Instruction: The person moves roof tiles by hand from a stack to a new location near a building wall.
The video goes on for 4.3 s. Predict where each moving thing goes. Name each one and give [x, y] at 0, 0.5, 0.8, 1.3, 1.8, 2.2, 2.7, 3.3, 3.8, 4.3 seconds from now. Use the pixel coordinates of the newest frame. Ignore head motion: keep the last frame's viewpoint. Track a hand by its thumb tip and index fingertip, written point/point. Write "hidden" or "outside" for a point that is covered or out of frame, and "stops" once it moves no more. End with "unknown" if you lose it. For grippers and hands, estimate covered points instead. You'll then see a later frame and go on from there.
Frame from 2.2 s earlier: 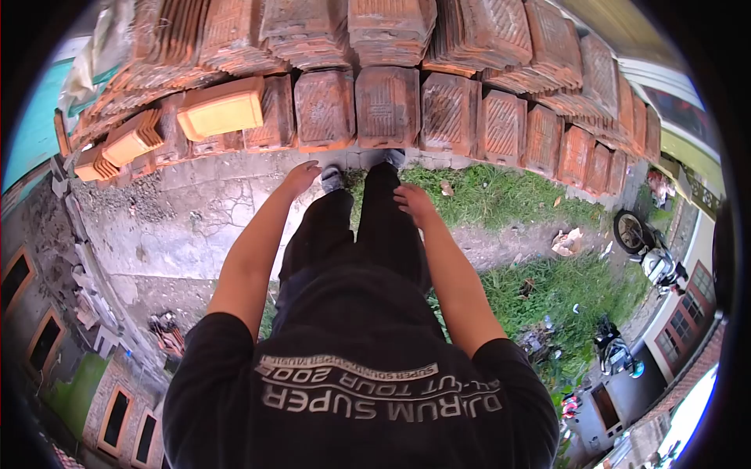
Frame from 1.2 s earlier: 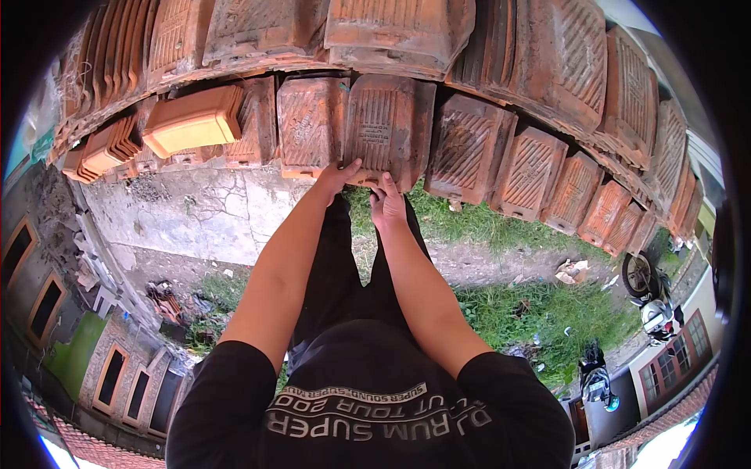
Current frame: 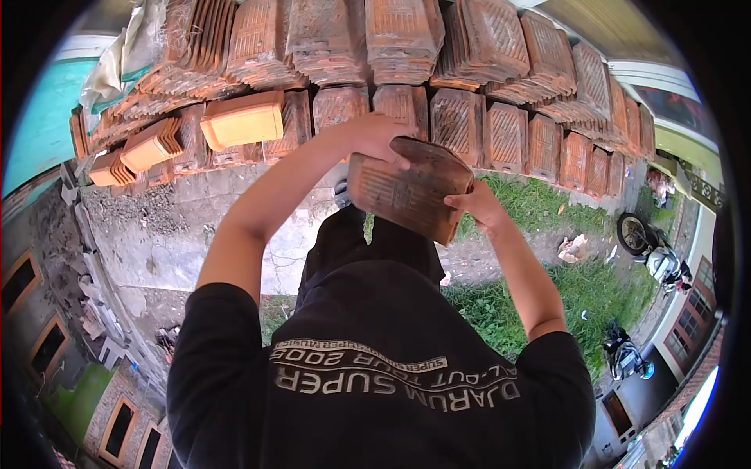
ribbed terracotta roof tile: [410, 188] [410, 170] [386, 157] [401, 121] [389, 95] [313, 146] [251, 230] [193, 305] [163, 353] [154, 379]
left hand: [407, 157]/[415, 122] [363, 199]/[364, 186] [363, 181]/[346, 171] [349, 145]/[345, 142] [317, 124]/[317, 108] [268, 179]/[280, 160] [250, 248]/[260, 221] [217, 301]/[217, 276] [184, 348]/[183, 327] [182, 368]/[177, 351]
right hand: [451, 196]/[451, 181] [428, 174]/[404, 146] [404, 172]/[393, 141] [416, 135]/[395, 136] [450, 81]/[396, 65] [400, 103]/[357, 68] [321, 167]/[283, 129] [224, 257]/[203, 210] [168, 318]/[155, 282] [150, 342]/[141, 317]

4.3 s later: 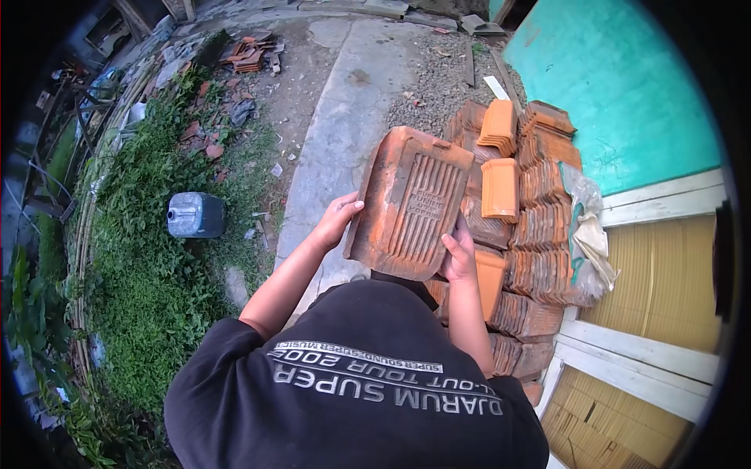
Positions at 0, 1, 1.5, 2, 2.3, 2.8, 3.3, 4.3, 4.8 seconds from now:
ribbed terracotta roof tile: [410, 203] [411, 67] [387, 30] [375, 9] outside outside outside outside outside
left hand: [361, 203]/[374, 197] [376, 72]/[381, 75] [359, 36]/[367, 39] [350, 13]/[357, 17] [352, 0]/[357, 5] outside outside outside outside
right hand: [449, 236]/[451, 202] [449, 73]/[439, 65] [417, 29]/[415, 27] [400, 8]/[401, 9] outside outside outside outside outside

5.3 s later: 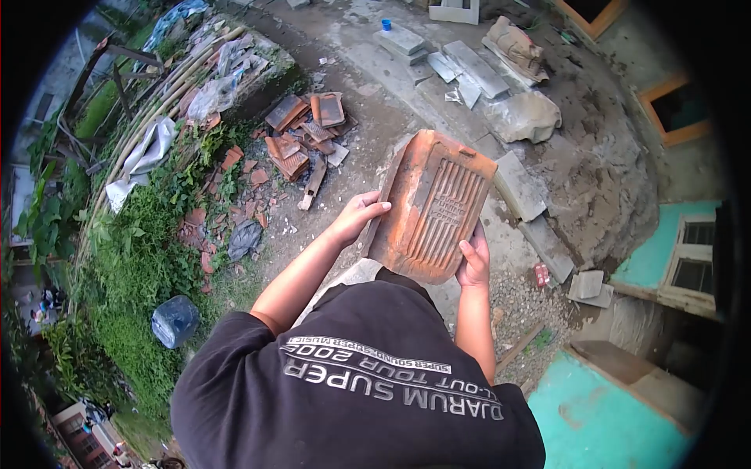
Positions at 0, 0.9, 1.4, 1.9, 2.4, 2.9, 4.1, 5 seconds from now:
ribbed terracotta roof tile: [432, 206] [468, 122] [462, 64] [442, 36] [416, 11] outside outside outside
left hand: [389, 204]/[398, 202] [433, 116]/[442, 118] [430, 59]/[438, 63] [411, 35]/[419, 39] [391, 15]/[395, 19] [384, 1]/[387, 6] outside outside

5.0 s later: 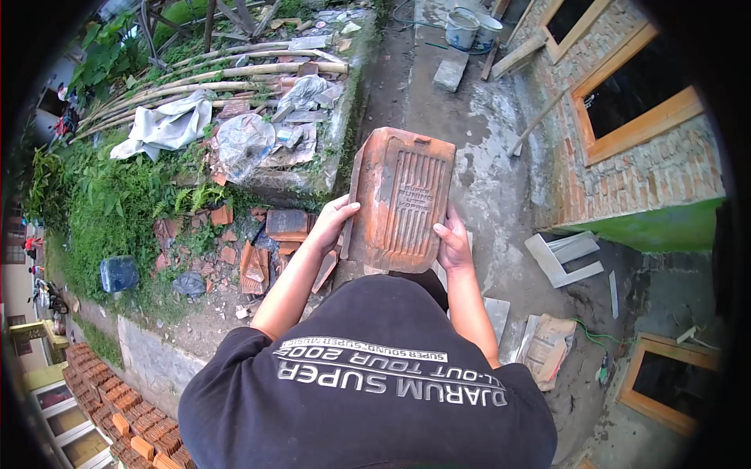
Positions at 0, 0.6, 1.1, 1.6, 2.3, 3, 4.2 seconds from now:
ribbed terracotta roof tile: [399, 200] [462, 129] [484, 91] [486, 58] [452, 14] outside outside
left hand: [358, 206]/[368, 200] [430, 124]/[435, 125] [453, 87]/[457, 91] [458, 51]/[460, 57] [430, 12]/[433, 17] outside outside
right hand: [440, 229]/[437, 195] [500, 148]/[492, 132] [520, 108]/[510, 98] [514, 67]/[507, 64] [480, 19]/[474, 20] outside outside

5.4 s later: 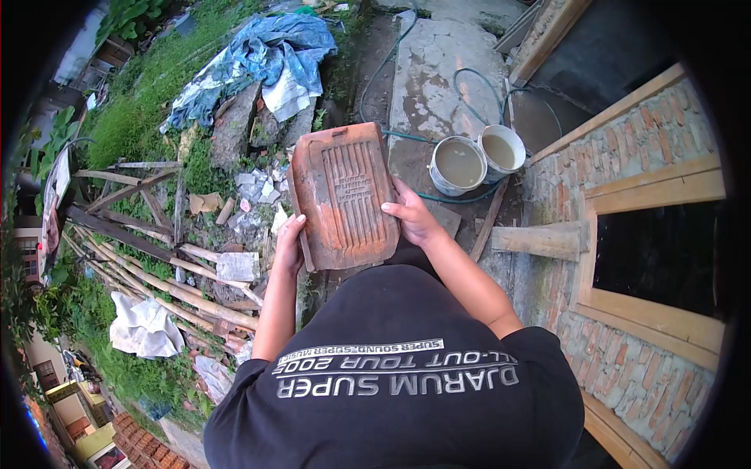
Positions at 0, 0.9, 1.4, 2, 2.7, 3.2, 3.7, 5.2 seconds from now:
ribbed terracotta roof tile: [345, 197] [396, 73] [409, 28] [408, 3] outside outside outside outside
left hand: [302, 217]/[314, 213] [361, 82]/[369, 85] [379, 32]/[387, 36] [382, 2]/[389, 7] outside outside unknown
right hand: [388, 206]/[380, 176] [435, 74]/[426, 67] [439, 27]/[435, 27] unknown

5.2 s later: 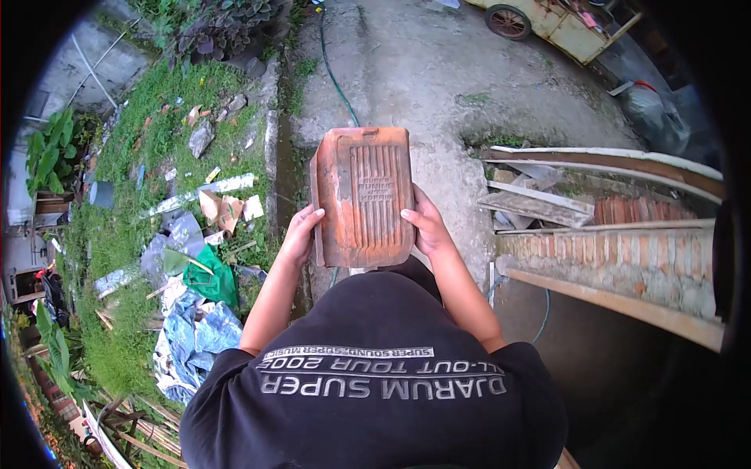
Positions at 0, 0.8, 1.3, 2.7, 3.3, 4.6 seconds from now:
ribbed terracotta roof tile: [364, 197] [384, 106] [380, 39] outside outside outside
left hand: [322, 210]/[332, 205] [345, 109]/[355, 111] [345, 46]/[354, 52] outside outside outside

